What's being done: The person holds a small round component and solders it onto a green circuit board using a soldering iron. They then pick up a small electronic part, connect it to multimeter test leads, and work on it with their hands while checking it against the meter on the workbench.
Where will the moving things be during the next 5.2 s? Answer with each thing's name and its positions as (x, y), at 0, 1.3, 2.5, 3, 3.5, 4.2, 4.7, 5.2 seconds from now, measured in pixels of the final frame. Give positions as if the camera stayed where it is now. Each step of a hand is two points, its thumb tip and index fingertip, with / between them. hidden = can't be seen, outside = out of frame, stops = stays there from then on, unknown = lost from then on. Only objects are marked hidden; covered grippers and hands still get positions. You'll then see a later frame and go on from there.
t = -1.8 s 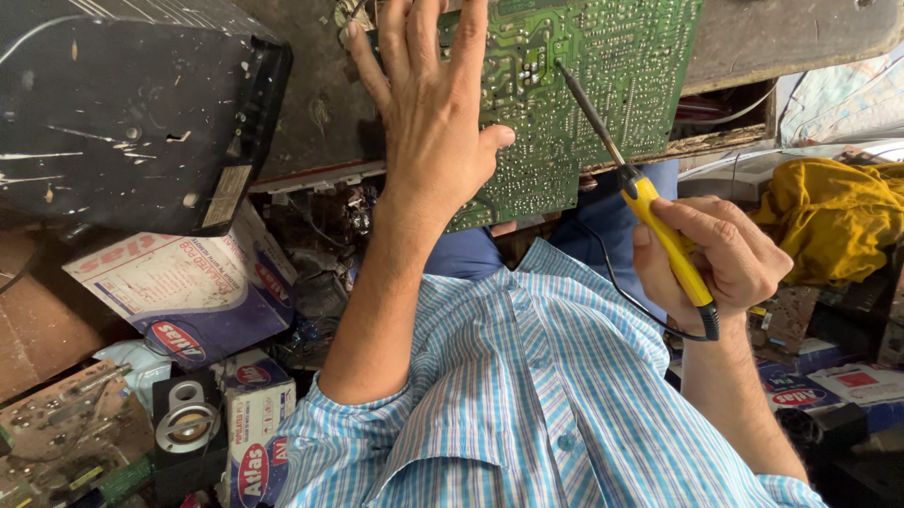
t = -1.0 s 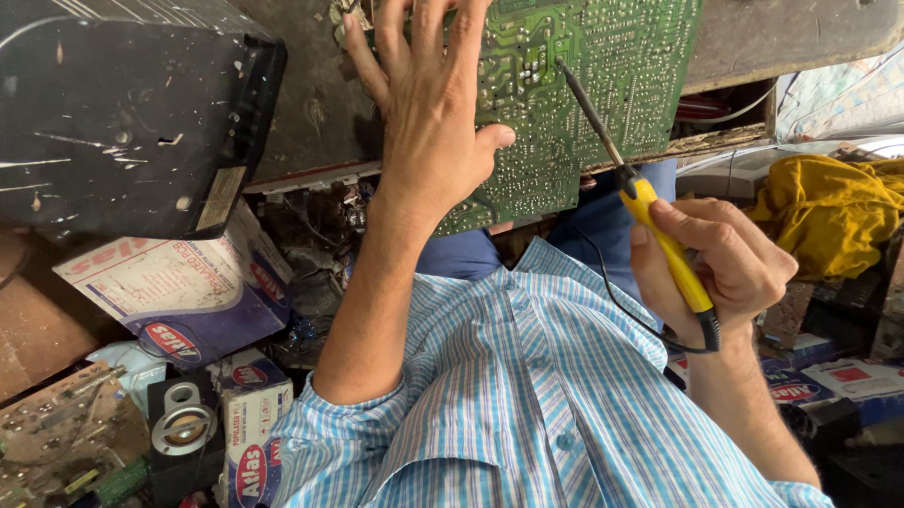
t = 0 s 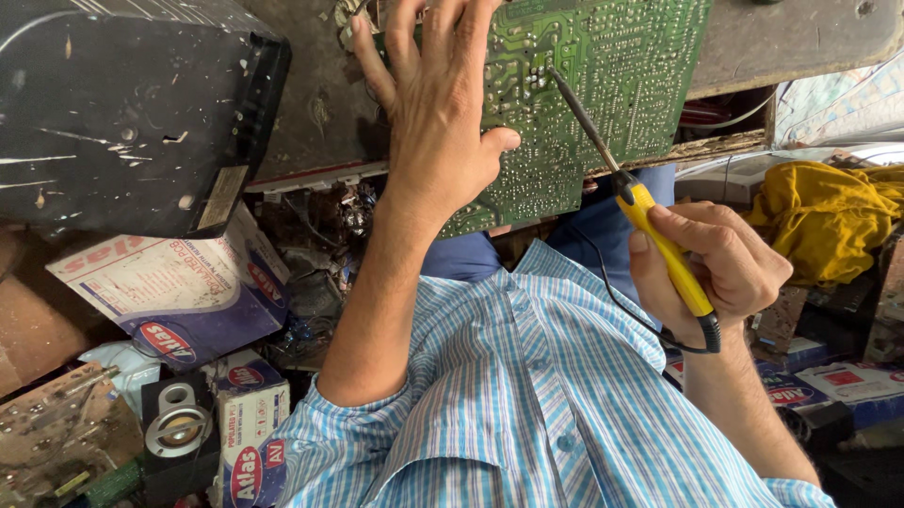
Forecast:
yellow soldering iron: (640, 209) (630, 207) (640, 195) (637, 194) (654, 206) (763, 189) (839, 209) hidden
green circuit board: (555, 92) (555, 92) (555, 92) (555, 92) (555, 92) (555, 92) (555, 92) (516, 90)
left hand: (518, 129)/outside (522, 131)/outside (521, 132)/outside (520, 133)/outside (517, 129)/outside (516, 126)/outside (531, 146)/(526, 35) (625, 128)/(660, 84)
right hand: (643, 221)/(662, 216) (633, 221)/(639, 214) (641, 211)/(656, 202) (640, 207)/(654, 201) (653, 222)/(673, 219) (772, 241)/(807, 216) (823, 229)/(856, 204) (586, 96)/(598, 71)

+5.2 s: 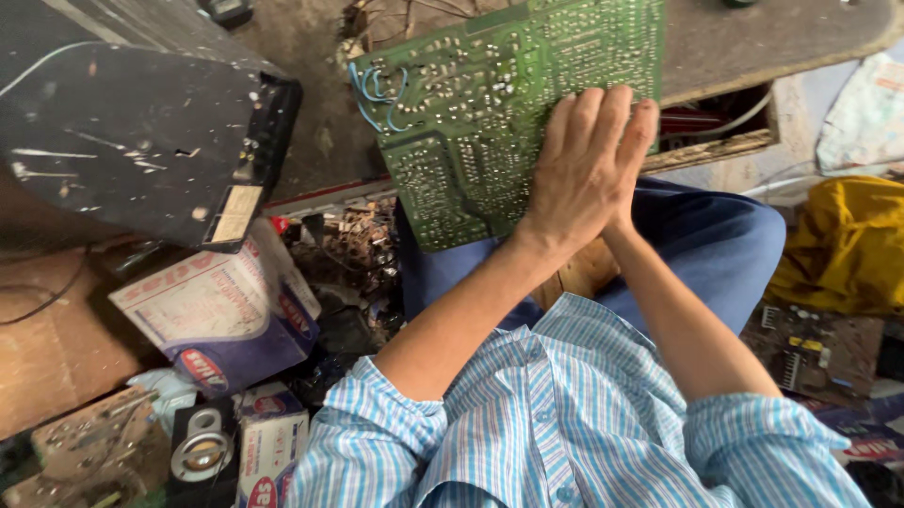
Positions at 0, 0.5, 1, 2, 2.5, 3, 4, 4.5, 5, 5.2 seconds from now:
green circuit board: (508, 113) (429, 84) (284, 107) (305, 96) (491, 57) outside (441, 40) stops
small blue and black electronic component: hidden hidden hidden (395, 51) (741, 203) (643, 166) (464, 131) (488, 118) (498, 121) (496, 120)
left hand: (623, 143)/(648, 95) (557, 160)/(516, 90) (307, 186)/(238, 120) (348, 173)/(276, 115) (628, 54)/(642, 7) (616, 23)/outside (467, 148)/(456, 114) (491, 134)/(482, 111) stops
right hand: (578, 114)/(588, 90) (508, 107)/(496, 91) (517, 196)/(521, 187) (430, 71)/(427, 37) (740, 202)/(751, 178) (648, 167)/(650, 135) (668, 217)/(686, 183) unknown

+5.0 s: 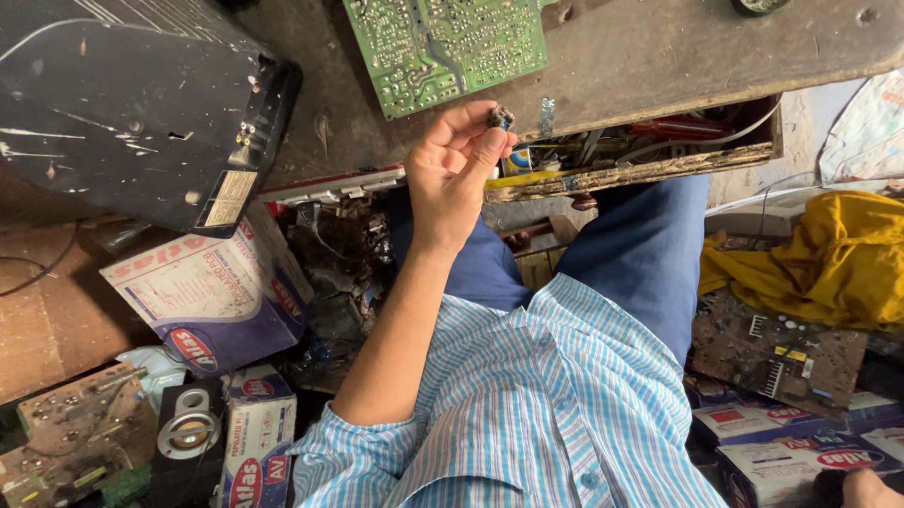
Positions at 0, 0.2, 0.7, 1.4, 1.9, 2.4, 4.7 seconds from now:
small blue and black electronic component: (500, 119) (499, 117) (508, 122) (477, 110) (506, 104) hidden (507, 125)
black plastic speaker housing: (833, 487) (833, 487) (833, 487) outside outside outside hidden
left hand: (499, 136)/(494, 111) (497, 135)/(492, 107) (505, 139)/(501, 113) (478, 118)/(471, 101) (504, 103)/(505, 100) (504, 91)/(529, 91) (503, 137)/(509, 118)
right hand: (840, 453)/(879, 465) (831, 452)/(870, 465) (821, 451)/(857, 467) (834, 501)/outside (826, 463)/outside outside unknown

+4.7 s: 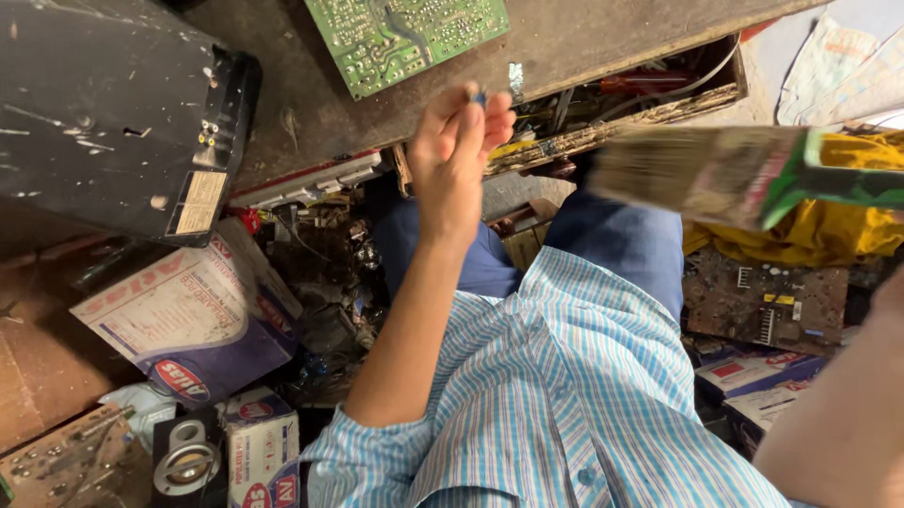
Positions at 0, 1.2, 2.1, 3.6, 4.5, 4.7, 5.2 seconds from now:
small blue and black electronic component: (477, 97) hidden (570, 90) (494, 141) (487, 155) (446, 136) (463, 137)
green-handled paintbrush: hidden (748, 93) (855, 72) (800, 127) (618, 192) (665, 147) (731, 71)
left hand: (475, 109)/(478, 90) (567, 142)/(581, 119) (565, 111)/(572, 71) (486, 147)/(494, 114) (473, 160)/(476, 128) (441, 148)/(444, 112) (457, 154)/(463, 112)

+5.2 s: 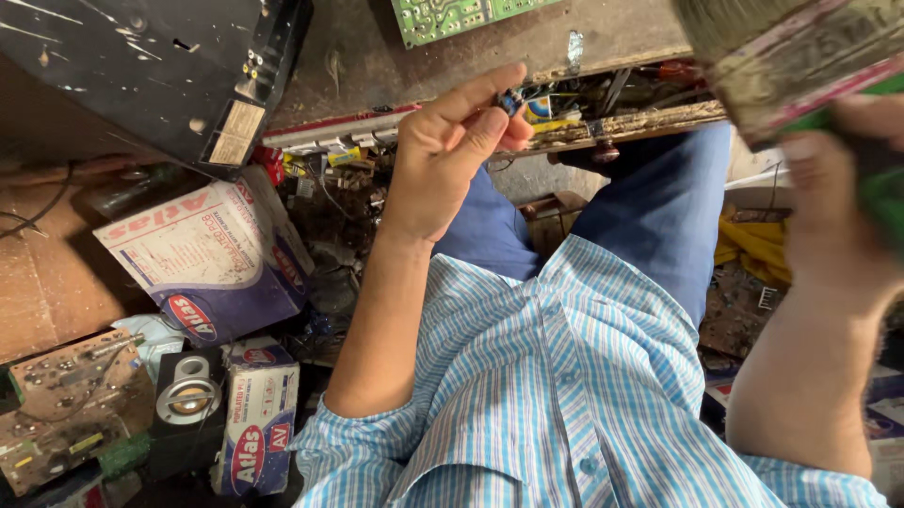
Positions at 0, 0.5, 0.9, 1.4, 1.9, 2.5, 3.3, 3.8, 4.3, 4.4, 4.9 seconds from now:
small blue and black electronic component: (511, 102) (540, 113) (527, 107) (514, 117) (547, 92) (562, 95) (543, 71) (531, 56) (505, 49) (511, 54) (522, 76)
green-handled paintbrush: (812, 63) (790, 58) (763, 112) (843, 143) (792, 169) (801, 135) (737, 176) (753, 110) (782, 139) (788, 159) (730, 190)
left hand: (503, 118)/(516, 75) (536, 127)/(491, 53) (528, 125)/(483, 48) (516, 123)/(511, 104) (532, 97)/(548, 65) (543, 101)/(560, 75) (554, 124)/(561, 77) (526, 71)/(536, 40) (492, 63)/(503, 31) (494, 60)/(507, 37) (516, 85)/(531, 57)
right hand: (788, 150)/(819, 125) (765, 130)/(800, 100) (781, 168)/(800, 136) outside/(891, 134) (810, 207)/(855, 172) (810, 181)/(885, 167) (785, 202)/(871, 161) (765, 138)/(836, 123) (827, 138)/(847, 152) (865, 134)/(845, 147) (797, 165)/(803, 149)

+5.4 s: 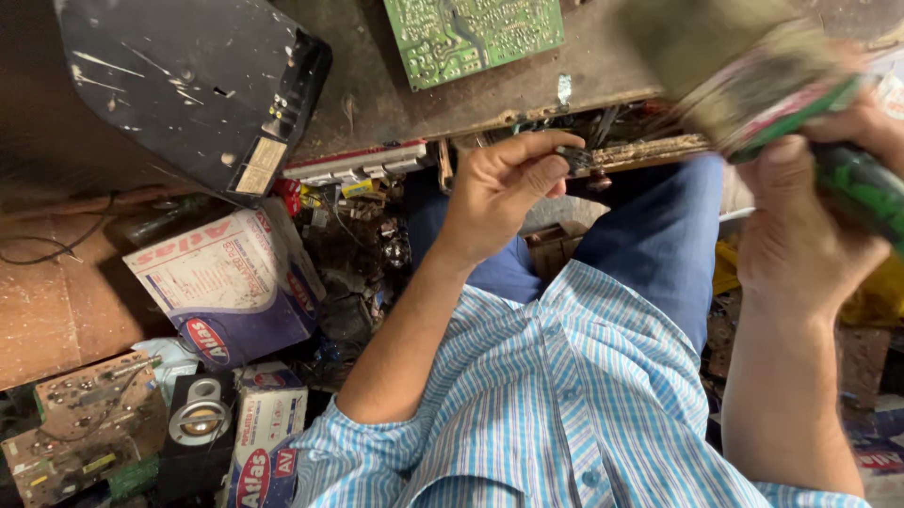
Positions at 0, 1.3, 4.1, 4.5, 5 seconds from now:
small blue and black electronic component: (573, 159) (542, 103) (449, 226) (498, 212) (496, 199)
green-handled paintbrush: (770, 92) (867, 505) hidden hidden hidden
left hand: (547, 157)/(560, 133) (533, 118)/(530, 97) (452, 236)/(454, 214) (504, 217)/(507, 195) (504, 209)/(501, 179)
right hand: (795, 160)/(805, 143) (846, 429)/(856, 431) outside outside (703, 4)/outside

